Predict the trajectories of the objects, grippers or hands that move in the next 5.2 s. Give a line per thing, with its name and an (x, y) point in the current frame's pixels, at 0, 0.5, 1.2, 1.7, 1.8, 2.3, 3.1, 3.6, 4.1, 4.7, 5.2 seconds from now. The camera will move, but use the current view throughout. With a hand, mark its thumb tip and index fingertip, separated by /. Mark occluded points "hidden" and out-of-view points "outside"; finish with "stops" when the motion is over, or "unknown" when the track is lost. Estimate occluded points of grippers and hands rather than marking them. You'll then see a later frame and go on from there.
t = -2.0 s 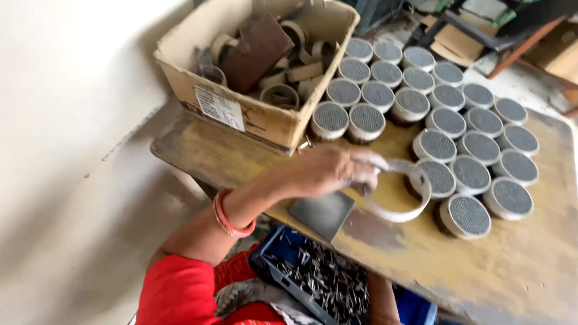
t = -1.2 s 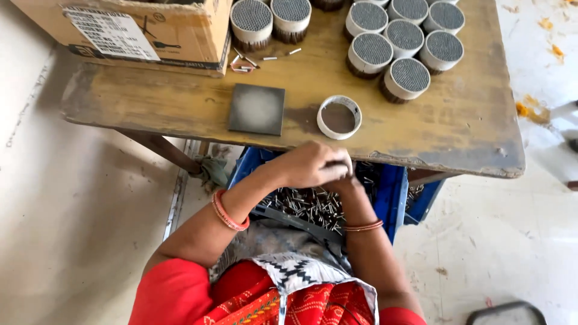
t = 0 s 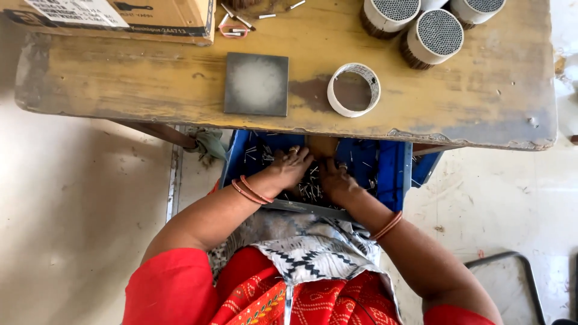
blue plastic bin of metal pins: (316, 172) (316, 172) (323, 177) (319, 190) (319, 183) (308, 178) stops
bunch of small metal pins: hidden (322, 157) (319, 143) hidden hidden hidden (310, 149) (324, 165) (327, 156) (317, 151) (319, 164)
left hand: (293, 198)/(309, 156) (318, 168)/(312, 165) (328, 152)/(324, 152) (326, 194)/(320, 176) (323, 189)/(318, 173) (325, 190)/(321, 175) (317, 167)/(319, 158) (325, 175)/(327, 157) (329, 158)/(330, 143) (330, 144)/(331, 143) (329, 146)/(332, 148)
right hand: (319, 193)/(318, 160) (325, 174)/(331, 158) (309, 220)/(318, 189) (317, 241)/(316, 231) (313, 242)/(316, 229) (410, 90)/(447, 54) (332, 169)/(331, 159) (325, 178)/(325, 162) (329, 171)/(336, 154) (326, 173)/(327, 164) (335, 166)/(336, 158)

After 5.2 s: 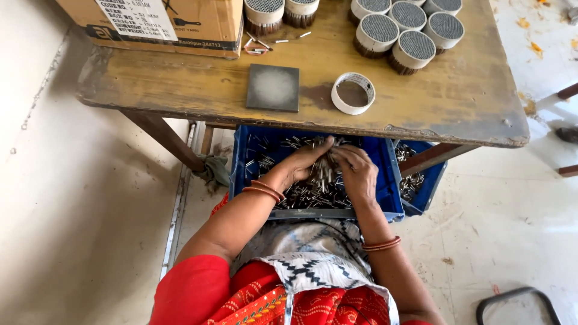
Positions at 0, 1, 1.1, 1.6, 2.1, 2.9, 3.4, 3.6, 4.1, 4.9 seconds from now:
bunch of small metal pins: (323, 160) (331, 146) (331, 153) (318, 159) (322, 150) (325, 153) (330, 155) (323, 150) (324, 158) (325, 152)
left hand: (332, 148)/(334, 152) (330, 158)/(332, 152) (331, 168)/(330, 154) (328, 146)/(333, 147) (328, 162)/(329, 155) (321, 135)/(329, 138) (335, 166)/(341, 152) (330, 157)/(331, 148) (333, 165)/(339, 157) (333, 163)/(334, 150)
right hand: (338, 154)/(338, 146) (328, 157)/(337, 140) (329, 158)/(339, 138) (317, 168)/(323, 148) (330, 155)/(328, 149) (331, 160)/(329, 150) (317, 169)/(340, 131) (335, 155)/(337, 144) (311, 176)/(325, 134) (330, 156)/(328, 147)

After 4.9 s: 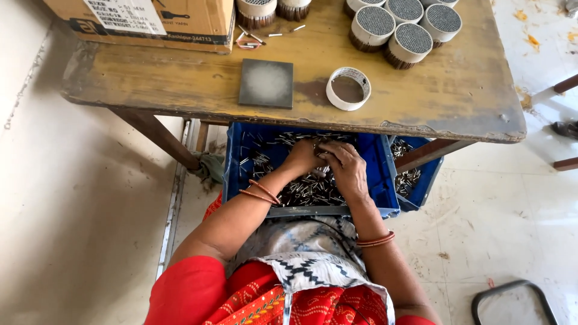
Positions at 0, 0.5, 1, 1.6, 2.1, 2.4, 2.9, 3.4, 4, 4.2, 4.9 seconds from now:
left hand: (329, 161)/(330, 147) (328, 145)/(331, 145) (326, 160)/(324, 146) (330, 151)/(331, 147) (331, 162)/(332, 149) (327, 158)/(329, 151) (331, 159)/(337, 151) (330, 157)/(331, 148) (330, 165)/(334, 155) (327, 156)/(329, 147) (329, 154)/(332, 147)
right hand: (326, 154)/(324, 145) (313, 163)/(321, 143) (326, 154)/(325, 144) (336, 150)/(335, 143) (315, 167)/(328, 136) (333, 152)/(330, 146) (309, 173)/(328, 132) (331, 153)/(331, 145) (310, 172)/(320, 136) (317, 162)/(319, 147) (334, 153)/(332, 146)

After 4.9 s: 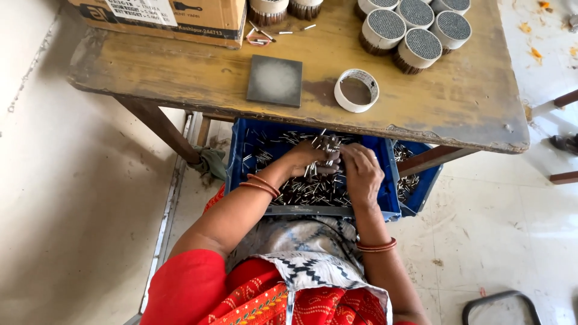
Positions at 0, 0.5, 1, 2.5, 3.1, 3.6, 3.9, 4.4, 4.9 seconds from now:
left hand: (333, 157)/(337, 150) (332, 166)/(335, 156) (334, 161)/(337, 158) (330, 151)/(332, 150) (328, 154)/(331, 151) (333, 153)/(337, 148) (336, 169)/(344, 154) (341, 160)/(342, 152) (342, 165)/(346, 155)
right hand: (340, 155)/(338, 148) (331, 157)/(334, 144) (313, 175)/(327, 138) (340, 155)/(339, 147) (322, 167)/(320, 153) (317, 169)/(330, 145) (318, 174)/(333, 139) (354, 155)/(356, 148) (318, 176)/(331, 137)

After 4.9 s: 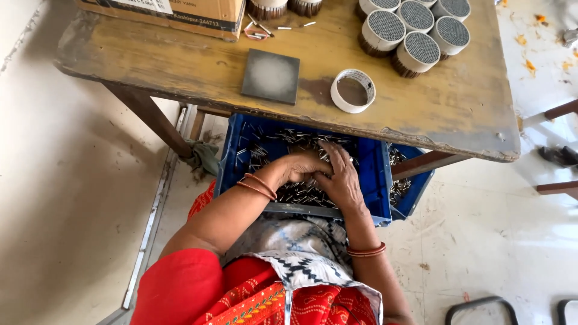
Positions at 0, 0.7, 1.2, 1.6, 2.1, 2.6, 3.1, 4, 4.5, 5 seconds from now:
bunch of small metal pins: (322, 157) (324, 152) (323, 151) (327, 154) (323, 153) (323, 158) (333, 155) (332, 165) (324, 154) (324, 151)
left hand: (334, 169)/(339, 159) (330, 161)/(332, 155) (334, 145)/(339, 141) (338, 161)/(338, 152) (331, 155)/(331, 150) (333, 172)/(339, 161) (334, 166)/(336, 148) (335, 174)/(346, 132) (334, 147)/(336, 143) (332, 162)/(328, 153)
right hand: (310, 178)/(325, 140) (323, 160)/(323, 153) (341, 160)/(339, 147) (348, 159)/(344, 143) (339, 160)/(337, 153) (313, 177)/(322, 142) (323, 164)/(331, 148) (337, 158)/(335, 154) (339, 158)/(342, 152) (334, 159)/(335, 152)

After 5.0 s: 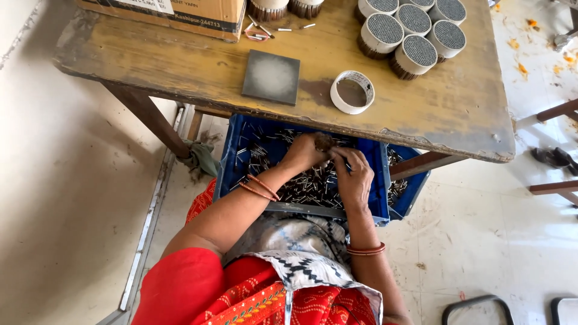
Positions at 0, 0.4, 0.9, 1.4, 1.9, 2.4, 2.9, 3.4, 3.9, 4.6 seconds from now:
bunch of small metal pins: (324, 147) (339, 160) (325, 154) (322, 154) (326, 154) (328, 151) (327, 151) (328, 151) (325, 155) (331, 158)
left hand: (331, 158)/(327, 150) (342, 169)/(348, 139) (334, 164)/(339, 154) (327, 140)/(335, 143) (337, 160)/(343, 153) (330, 160)/(330, 148) (333, 160)/(336, 146) (336, 151)/(338, 142) (335, 170)/(339, 160) (328, 170)/(330, 141)
right hand: (334, 155)/(336, 148) (348, 151)/(345, 149) (313, 171)/(331, 138) (315, 168)/(312, 160) (334, 155)/(340, 141) (326, 161)/(331, 147) (336, 155)/(340, 151) (348, 151)/(351, 146) (318, 171)/(324, 139) (318, 165)/(334, 147)

